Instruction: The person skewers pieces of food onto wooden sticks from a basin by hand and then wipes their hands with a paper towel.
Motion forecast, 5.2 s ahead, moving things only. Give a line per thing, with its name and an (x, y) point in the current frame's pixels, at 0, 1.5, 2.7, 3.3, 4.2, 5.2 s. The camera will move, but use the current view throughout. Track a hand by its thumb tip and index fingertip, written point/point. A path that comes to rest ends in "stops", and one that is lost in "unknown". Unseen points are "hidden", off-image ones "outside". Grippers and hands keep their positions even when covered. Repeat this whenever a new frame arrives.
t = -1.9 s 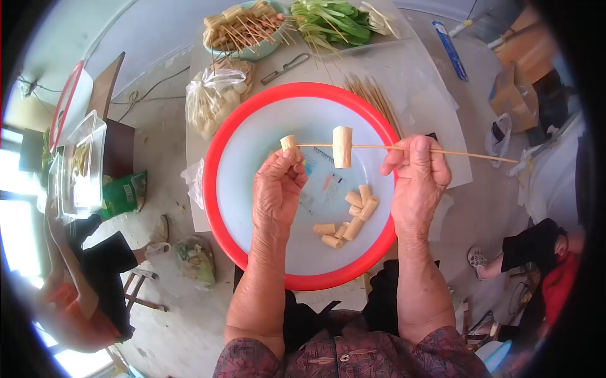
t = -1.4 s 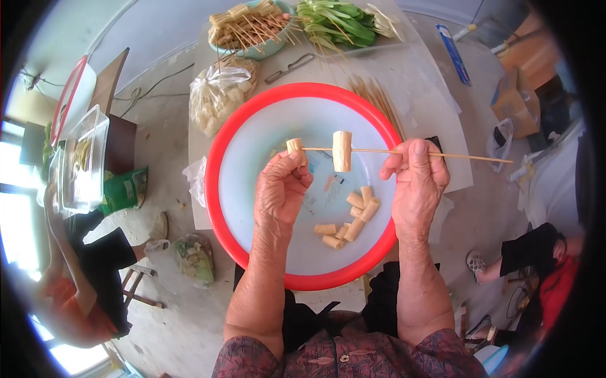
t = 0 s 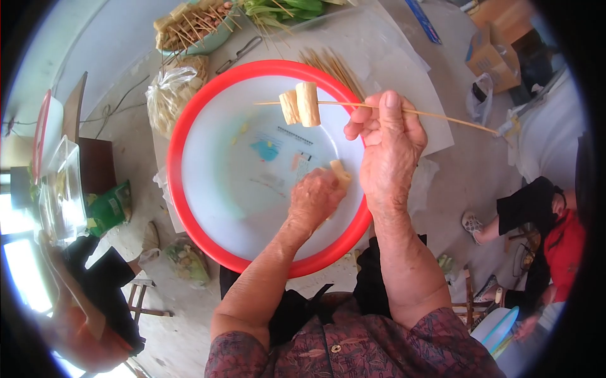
wooden skewer: (377, 107) (333, 118) (389, 101) (384, 98) (354, 108) (345, 111)
beige food roll: (308, 104) (273, 130) (321, 100) (321, 98) (297, 118) (296, 124)
beige food roll: (290, 108) (257, 135) (304, 104) (304, 101) (281, 122) (280, 129)
beige food roll: hidden (238, 137) (288, 102) (286, 99) (265, 123) (263, 132)
beige food roll: hidden hidden hidden (293, 138) (245, 128) (252, 135)
left hand: (344, 189)/(334, 184) (234, 144)/(239, 142) (329, 185)/(346, 170) (295, 143)/(297, 138) (244, 133)/(249, 128) (249, 138)/(251, 134)
right hand: (396, 93)/(370, 102) (351, 103)/(335, 114) (403, 86)/(378, 98) (407, 84)/(382, 95) (379, 90)/(359, 104) (376, 92)/(357, 106)

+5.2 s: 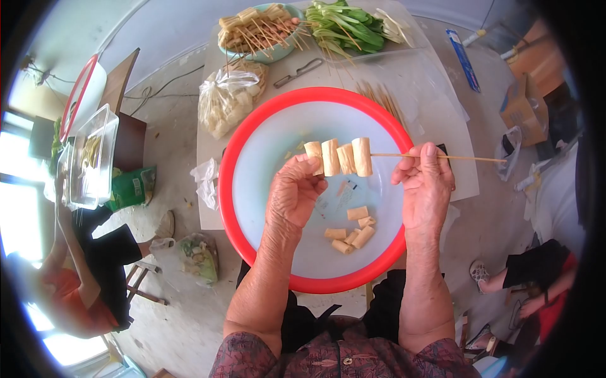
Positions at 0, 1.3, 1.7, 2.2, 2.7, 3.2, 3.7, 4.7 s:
wooden skewer: (405, 155) (380, 161) (347, 172) (288, 207) (291, 211) (292, 211) (286, 214) (285, 94)
beige food roll: (362, 157) (328, 153) (302, 163) (265, 178) (272, 179) (275, 180) (264, 182) (248, 65)
beige food roll: (347, 159) (313, 152) (289, 159) (257, 167) (264, 167) (268, 166) (255, 169) (235, 59)
beige food roll: (330, 158) (302, 147) (278, 156) (252, 154) (260, 155) (264, 156) (250, 157) (224, 51)
beige food roll: (314, 157) (287, 146) (264, 152) (234, 151) (242, 150) (246, 150) (231, 155) (212, 44)
left hand: (312, 159)/(313, 155) (297, 153)/(295, 141) (267, 146)/(276, 139) (233, 145)/(245, 143) (242, 145)/(254, 146) (246, 145)/(256, 148) (230, 148)/(240, 150) (201, 156)/(204, 149)
right hand: (434, 144)/(416, 152) (400, 150)/(380, 157) (364, 172)/(347, 179) (305, 228)/(299, 212) (303, 230)/(294, 218) (301, 227)/(293, 216) (300, 228)/(293, 214) (350, 163)/(343, 166)

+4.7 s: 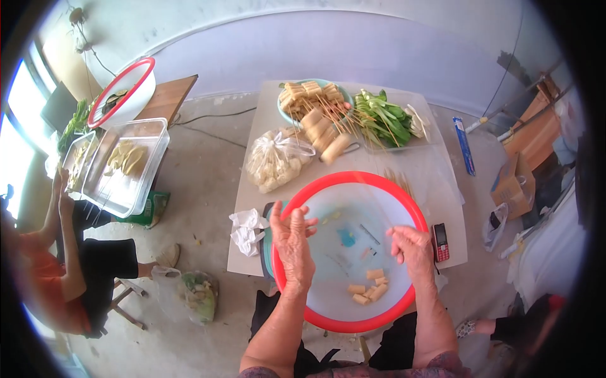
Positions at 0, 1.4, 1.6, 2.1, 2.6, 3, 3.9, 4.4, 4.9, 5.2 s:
wooden skewer: hidden hidden hidden hidden hidden hidden (432, 227) (416, 265) (376, 319) (374, 330)
left hand: (295, 210)/(282, 203) (259, 290)/(281, 273) (262, 326)/(288, 310) (281, 342)/(309, 325) (290, 338)/(313, 317) (289, 314)/(309, 293) (283, 288)/(299, 268) (272, 309)/(287, 290) (359, 316)/(357, 308) (370, 327)/(371, 322)
right hand: (396, 232)/(389, 234) outside unknown

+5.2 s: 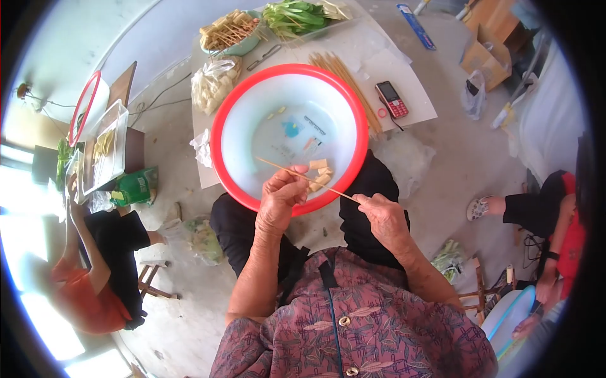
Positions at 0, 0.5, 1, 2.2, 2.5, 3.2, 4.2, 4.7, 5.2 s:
wooden skewer: (311, 180) (301, 170) (356, 180) (369, 171) (362, 174) (359, 177) (351, 178) (359, 175) (361, 175)
beige food roll: hidden hidden hidden (289, 147) (275, 158) (281, 161) (300, 164) (308, 160) (311, 160)
left hand: (299, 175)/(305, 173) (252, 170)/(263, 169) (310, 170)/(318, 173) (288, 150)/(288, 148) (272, 161)/(271, 159) (277, 163)/(277, 161) (296, 167)/(297, 164) (296, 175)/(296, 169) (297, 170)/(292, 167)
right hand: (362, 209)/(358, 197) (361, 220)/(364, 213) (381, 184)/(368, 173) (394, 174)/(376, 170) (388, 176)/(370, 172) (382, 176)/(366, 176) (369, 176)/(354, 176) (376, 174)/(361, 173) (379, 174)/(364, 173)

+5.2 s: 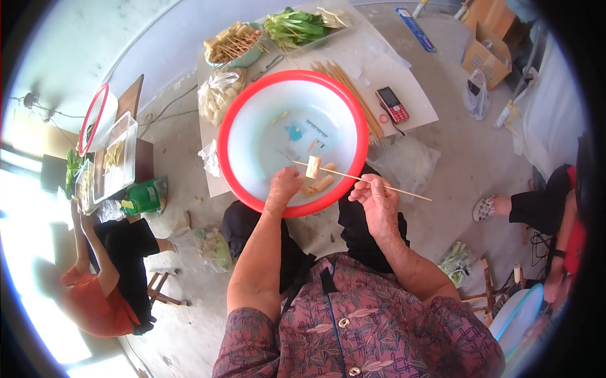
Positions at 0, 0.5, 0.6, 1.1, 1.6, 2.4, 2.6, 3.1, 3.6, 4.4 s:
beige food roll: hidden (288, 162) (288, 163) (290, 164) (297, 167) (310, 165) (311, 163) (307, 168) (304, 168) (300, 168)
left hand: (302, 178)/(297, 174) (284, 165)/(287, 166) (284, 165)/(288, 166) (287, 166)/(290, 166) (294, 168)/(296, 168) (305, 192)/(306, 188) (303, 183)/(303, 182) (284, 164)/(287, 164) (286, 164)/(290, 164) (293, 167)/(297, 163)
right hand: (379, 179)/(365, 178) (377, 182)/(363, 181) (376, 183)/(362, 182) (371, 183)/(358, 181) (366, 182)/(354, 180) (377, 179)/(364, 178) (379, 179)/(366, 177) (375, 183)/(363, 181) unknown

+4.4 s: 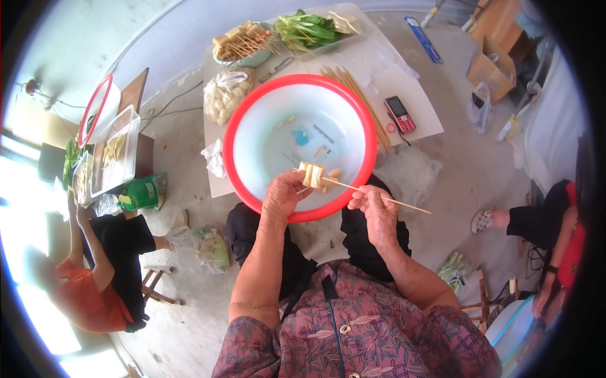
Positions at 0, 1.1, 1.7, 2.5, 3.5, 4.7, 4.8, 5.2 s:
wooden skewer: (363, 191) (376, 191) (373, 195) (369, 191) (344, 188) (241, 29) (241, 30) hidden
beige food roll: (317, 177) (345, 176) (340, 180) (340, 177) (311, 175) (227, 22) (228, 22) hidden
beige food roll: (310, 175) (338, 173) (333, 177) (331, 173) (300, 170) (224, 21) (225, 20) hidden
beige food roll: (302, 171) (330, 170) (326, 174) (325, 169) (291, 165) (221, 19) (223, 19) hidden
beige food roll: hidden (307, 160) (305, 163) (316, 165) (280, 162) (218, 19) (220, 19) hidden
left hand: (300, 173)/(304, 169) (303, 165)/(305, 165) (303, 167)/(301, 165) (308, 162)/(317, 162) (291, 164)/(287, 149) (265, 109)/(272, 110) (265, 108)/(272, 109) (257, 108)/(264, 108)
right hand: (375, 191)/(362, 189) (387, 193)/(375, 189) (381, 197)/(368, 195) (383, 196)/(369, 191) (398, 221)/(397, 211) (262, 41)/(261, 46) (258, 40)/(258, 44) (276, 41)/(277, 44)

